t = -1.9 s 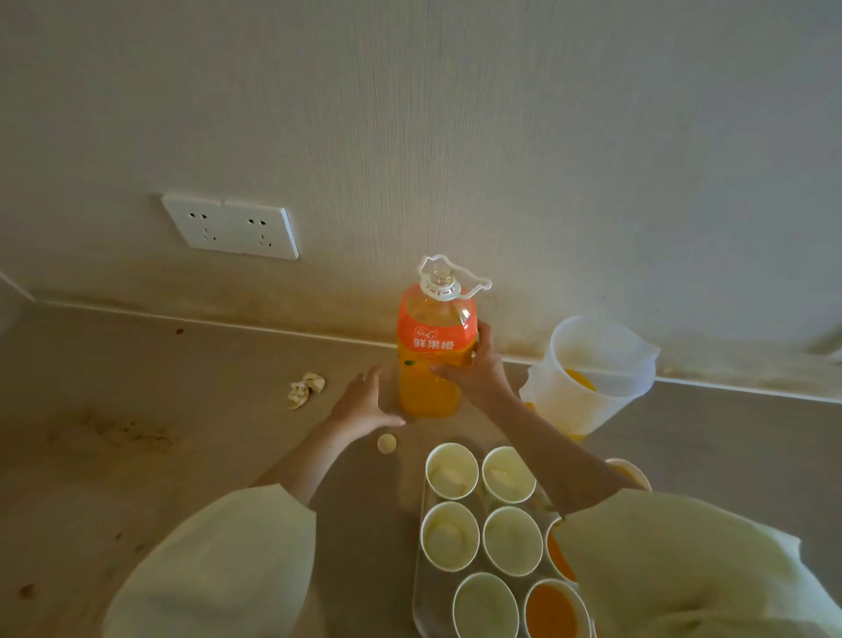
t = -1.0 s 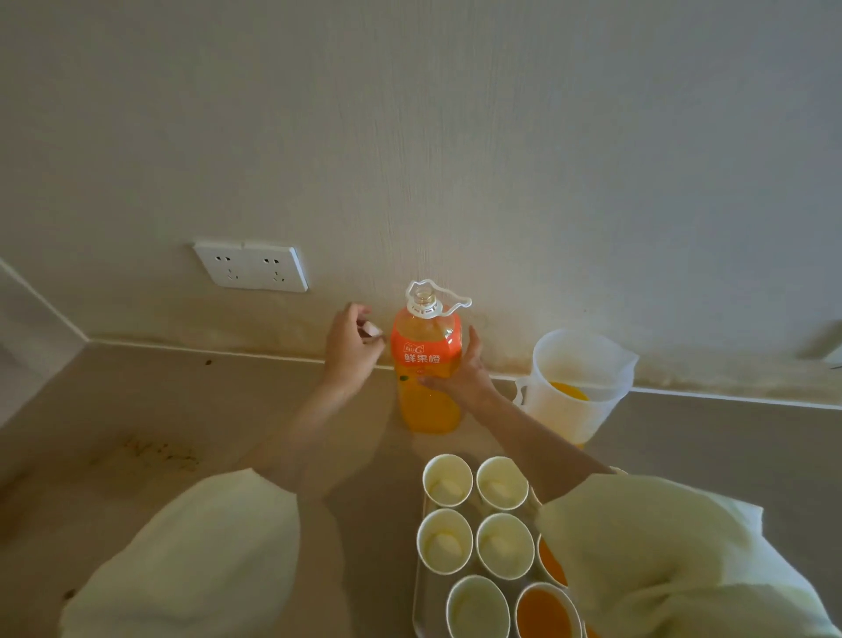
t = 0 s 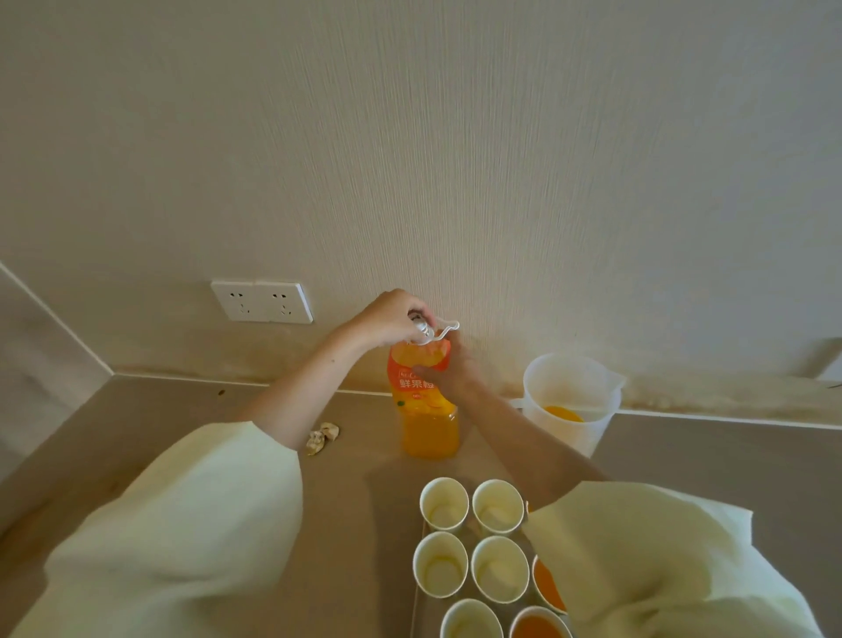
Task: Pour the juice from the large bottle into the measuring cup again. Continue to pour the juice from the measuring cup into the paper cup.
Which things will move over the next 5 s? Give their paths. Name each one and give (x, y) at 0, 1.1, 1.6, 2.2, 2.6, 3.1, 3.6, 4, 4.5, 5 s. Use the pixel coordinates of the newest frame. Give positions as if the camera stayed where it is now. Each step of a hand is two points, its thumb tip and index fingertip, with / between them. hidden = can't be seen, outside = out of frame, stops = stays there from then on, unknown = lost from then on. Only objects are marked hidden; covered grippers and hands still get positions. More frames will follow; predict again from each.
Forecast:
translucent plastic measuring cup: (570, 405) (570, 405) (570, 405) (565, 416) (574, 412) (565, 387) (483, 477) outside outside outside
left hand: (423, 337)/(437, 325) (414, 322)/(418, 317) (520, 374)/(514, 346) (536, 392)/(523, 408) (544, 383)/(536, 418) (541, 383)/(518, 397) (428, 426)/(399, 468) (329, 562)/outside outside outside
right hand: (400, 365)/(429, 336) (404, 367)/(428, 337) (555, 361)/(563, 334) (558, 460)/(598, 406) (558, 438)/(606, 386) (555, 413)/(596, 340) (468, 489)/(513, 396) outside/(468, 545) outside outside

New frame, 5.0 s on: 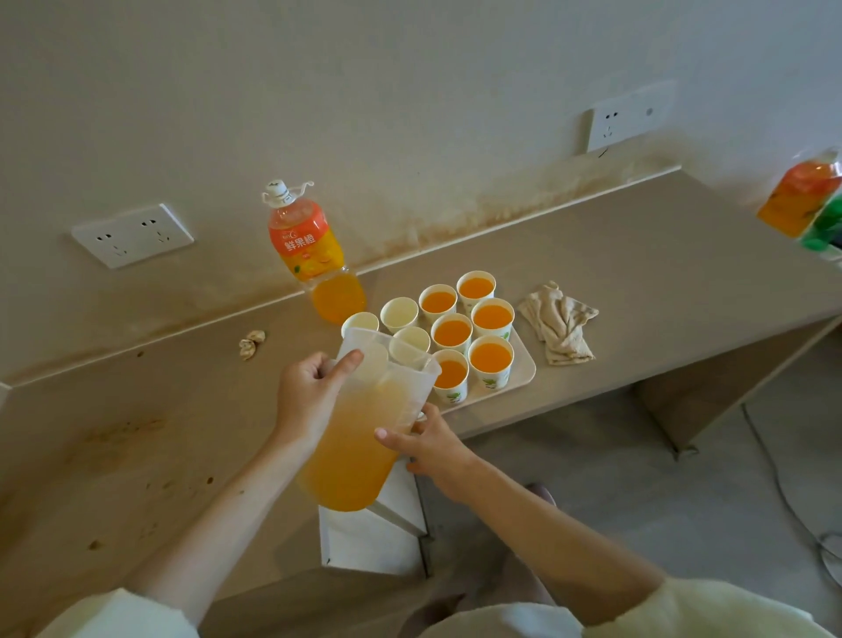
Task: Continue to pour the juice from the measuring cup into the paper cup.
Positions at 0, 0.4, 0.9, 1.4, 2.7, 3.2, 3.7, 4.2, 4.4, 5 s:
translucent plastic measuring cup: (366, 421) (379, 412) (380, 403) (383, 402) (366, 393) (330, 425) (323, 429) (313, 428) stops
left hand: (357, 350)/(328, 383) (374, 345)/(343, 376) (380, 340)/(346, 368) (380, 337)/(350, 367) (341, 341)/(315, 377) (327, 369)/(297, 406) stops
right hand: (368, 429)/(402, 398) (376, 418)/(401, 398) (380, 412)/(404, 398) (381, 410)/(400, 396) (346, 406)/(383, 378) (336, 436)/(378, 404) (332, 431)/(369, 413) (324, 430)/(358, 413) stops

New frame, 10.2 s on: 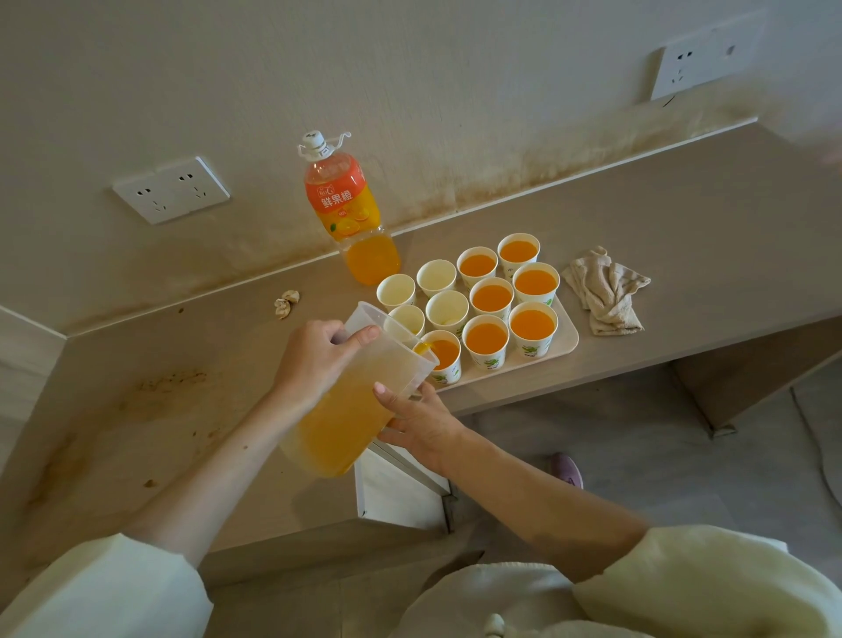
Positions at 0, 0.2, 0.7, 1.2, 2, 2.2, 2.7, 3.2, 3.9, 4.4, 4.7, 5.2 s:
translucent plastic measuring cup: (355, 389) (355, 389) (355, 388) (361, 379) (372, 336) (373, 330) (372, 323) (373, 322) (370, 322) stops
left hand: (377, 325)/(341, 355) (377, 324)/(340, 355) (371, 325)/(337, 357) (358, 323)/(324, 356) (377, 278)/(342, 305) (380, 268)/(344, 296) (389, 260)/(357, 284) (390, 257)/(359, 283) (391, 256)/(358, 281) (390, 254)/(354, 282) stops
right hand: (368, 389)/(391, 375) (369, 388)/(391, 374) (368, 388)/(393, 372) (352, 377)/(388, 351) (379, 323)/(410, 324) (383, 317)/(414, 320) (386, 311)/(412, 320) (386, 307)/(410, 318) (385, 307)/(407, 318) (383, 306)/(404, 318) stops

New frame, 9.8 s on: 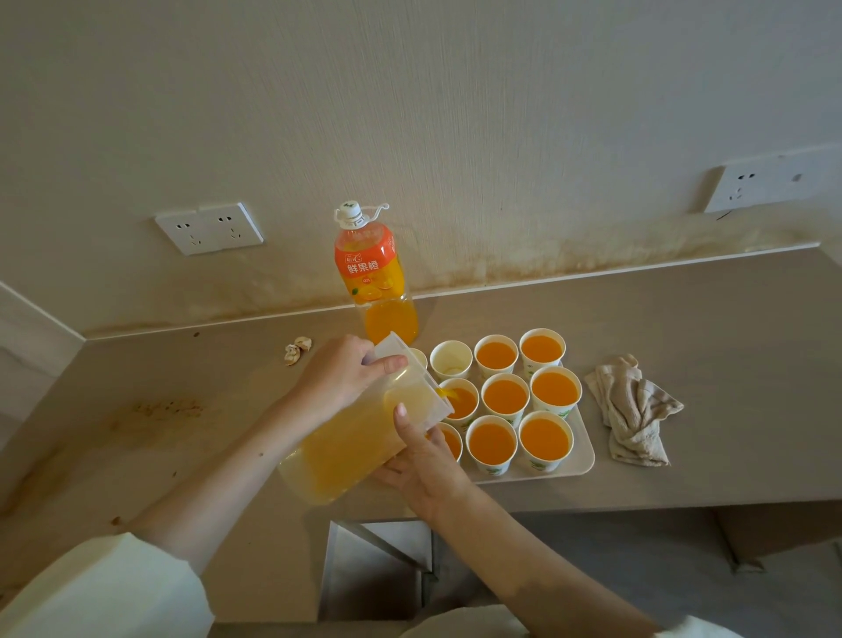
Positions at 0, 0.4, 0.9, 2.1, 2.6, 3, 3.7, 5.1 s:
translucent plastic measuring cup: (364, 421) (364, 421) (361, 420) (367, 420) (394, 446) (399, 450) (399, 445) (377, 376)
left hand: (406, 356)/(363, 374) (405, 357)/(361, 375) (403, 355)/(359, 372) (399, 360)/(346, 379) (434, 392)/(383, 406) (447, 401)/(396, 408) (449, 398)/(395, 403) (399, 306)/(367, 328)
right hand: (390, 410)/(399, 404) (387, 408)/(400, 405) (386, 407)/(397, 403) (380, 412)/(416, 398) (396, 444)/(438, 430) (404, 446)/(436, 437) (406, 440)/(435, 428) (401, 365)/(422, 359)

